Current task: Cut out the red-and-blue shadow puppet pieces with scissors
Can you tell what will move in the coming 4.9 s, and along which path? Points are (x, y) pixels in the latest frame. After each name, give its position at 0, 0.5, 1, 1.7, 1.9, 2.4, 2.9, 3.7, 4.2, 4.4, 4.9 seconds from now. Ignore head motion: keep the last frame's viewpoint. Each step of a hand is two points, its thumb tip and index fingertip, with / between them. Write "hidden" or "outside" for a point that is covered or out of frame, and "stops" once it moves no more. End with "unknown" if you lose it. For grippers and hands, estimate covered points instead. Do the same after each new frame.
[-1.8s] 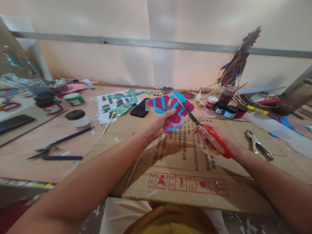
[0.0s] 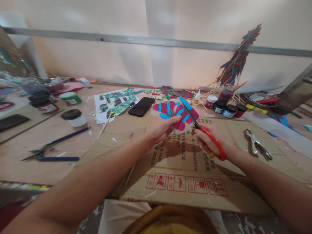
sheet of red-and-blue striped puppet pieces: (173, 111) (176, 114) (176, 116) (176, 117) (176, 118) (176, 117) (176, 119) (176, 118) (181, 123) (182, 124) (168, 114)
narrow blue-and-red puppet limb piece: hidden hidden hidden (191, 117) (191, 117) hidden hidden (190, 114) (189, 123) (189, 126) (189, 134)
left hand: (184, 116)/(181, 114) (187, 119)/(183, 117) (186, 120)/(184, 117) (185, 122)/(182, 119) (186, 123)/(182, 120) (185, 122)/(182, 118) (185, 125)/(182, 121) (184, 120)/(183, 116) (190, 128)/(189, 123) (191, 129)/(188, 124) (175, 115)/(168, 118)
right hand: (192, 132)/(199, 138) (192, 131)/(199, 139) (194, 133)/(199, 139) (193, 134)/(200, 139) (192, 133)/(196, 136) (189, 130)/(196, 135) (192, 130)/(202, 139) (192, 128)/(201, 138) (193, 123)/(199, 139) (194, 125)/(201, 140) (191, 133)/(194, 128)

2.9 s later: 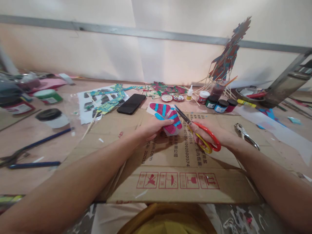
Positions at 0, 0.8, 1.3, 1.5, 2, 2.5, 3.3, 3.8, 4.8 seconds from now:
scissors with red and yellow handles: (196, 130) (197, 130) (197, 129) (197, 131) (191, 128) (186, 134) (198, 119) (205, 114) (203, 119)
sheet of red-and-blue striped puppet pieces: (166, 115) (165, 114) (171, 119) (172, 120) (157, 111) (160, 117) (149, 110) stops
narrow blue-and-red puppet limb piece: hidden (181, 110) (181, 119) (181, 122) (181, 131) (181, 131) (185, 117) (188, 91) (190, 101)
left hand: (177, 121)/(174, 117) (175, 116)/(174, 112) (182, 125)/(180, 120) (182, 125)/(180, 121) (167, 112)/(159, 115) (158, 114)/(142, 123) (184, 117)/(179, 121) (188, 91)/(183, 89) (191, 102)/(185, 101)
right hand: (183, 126)/(194, 135) (183, 124)/(192, 134) (185, 119)/(191, 135) (185, 121)/(193, 136) (183, 129)/(186, 125) (183, 136)/(183, 129) (183, 124)/(188, 112) (196, 111)/(195, 111) (192, 119)/(188, 117)

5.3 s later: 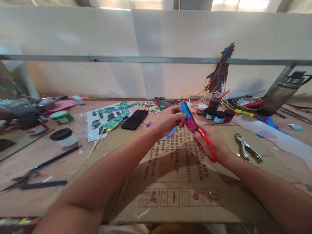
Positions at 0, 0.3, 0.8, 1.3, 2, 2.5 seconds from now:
scissors with red and yellow handles: (200, 132) (200, 133) (211, 122) (219, 119) (201, 130) (201, 130)
narrow blue-and-red puppet limb piece: (188, 116) (188, 118) (188, 126) (195, 118) (174, 107) (175, 108)
left hand: (188, 117)/(183, 116) (188, 117)/(183, 117) (190, 127)/(190, 124) (193, 115)/(191, 115) (182, 108)/(180, 110) (182, 109)/(180, 111)
right hand: (190, 131)/(187, 131) (187, 133)/(188, 135) (199, 122)/(201, 120) (204, 118)/(208, 115) (192, 130)/(188, 125) (192, 131)/(189, 130)

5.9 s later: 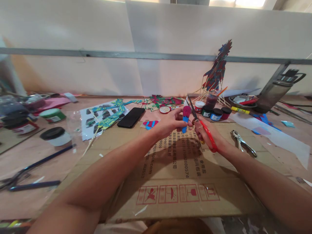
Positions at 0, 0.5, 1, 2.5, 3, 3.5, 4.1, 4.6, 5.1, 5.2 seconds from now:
scissors with red and yellow handles: (200, 124) (203, 128) (206, 132) (226, 137) stops
sheet of red-and-blue striped puppet pieces: (151, 124) (151, 124) (151, 124) (151, 124) (151, 124) (151, 124) (151, 124) (153, 125) (158, 124) (159, 123)
left hand: (191, 125)/(192, 112) (190, 125)/(192, 113) (188, 130)/(191, 122) (162, 120)/(158, 122) (161, 119)/(158, 123) (160, 119)/(157, 122) (159, 115)/(156, 118) (156, 109)/(155, 115) (159, 113)/(158, 119) (160, 112)/(158, 119)

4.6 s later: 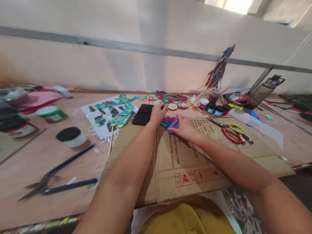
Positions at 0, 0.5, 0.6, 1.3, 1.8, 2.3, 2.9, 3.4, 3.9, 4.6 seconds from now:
scissors with red and yellow handles: (229, 130) (229, 130) (229, 130) (229, 130) (229, 130) (229, 130) (229, 130) (229, 130) (224, 129) (217, 126)
sheet of red-and-blue striped puppet pieces: (169, 122) (174, 120) (175, 119) (193, 101) (182, 93) (190, 94) (186, 94) stops
left hand: (168, 106)/(167, 112) (172, 110)/(170, 116) (173, 109)/(170, 116) (192, 108)/(187, 108) (182, 100)/(177, 100) (186, 101)/(179, 101) (184, 101)/(177, 101) (185, 100)/(178, 100) (186, 99)/(178, 100) (184, 97)/(178, 99)
right hand: (169, 129)/(176, 118) (177, 125)/(178, 122) (180, 122)/(179, 122) (201, 103)/(198, 105) (192, 123)/(190, 122) (202, 113)/(200, 115) (211, 139)/(207, 137) (215, 140)/(211, 135) (230, 135)/(225, 131) unknown

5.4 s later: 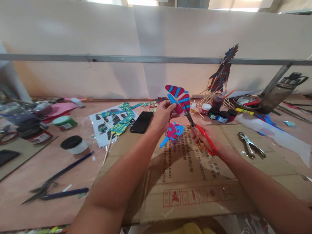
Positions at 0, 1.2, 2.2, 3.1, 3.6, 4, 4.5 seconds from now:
sheet of red-and-blue striped puppet pieces: (178, 98) (181, 100) (182, 101) (184, 103) (185, 105) (185, 105) (187, 107)
left hand: (178, 103)/(173, 106) (180, 105)/(175, 107) (182, 106)/(176, 108) (182, 108)/(178, 111) (182, 108)/(178, 112) (182, 108)/(178, 112) (185, 110)/(181, 113)
right hand: (187, 131)/(191, 134) (189, 130)/(192, 135) (189, 132)/(195, 137) (192, 131)/(197, 138) (190, 132)/(196, 138) (191, 132)/(197, 139) (192, 131)/(195, 137)

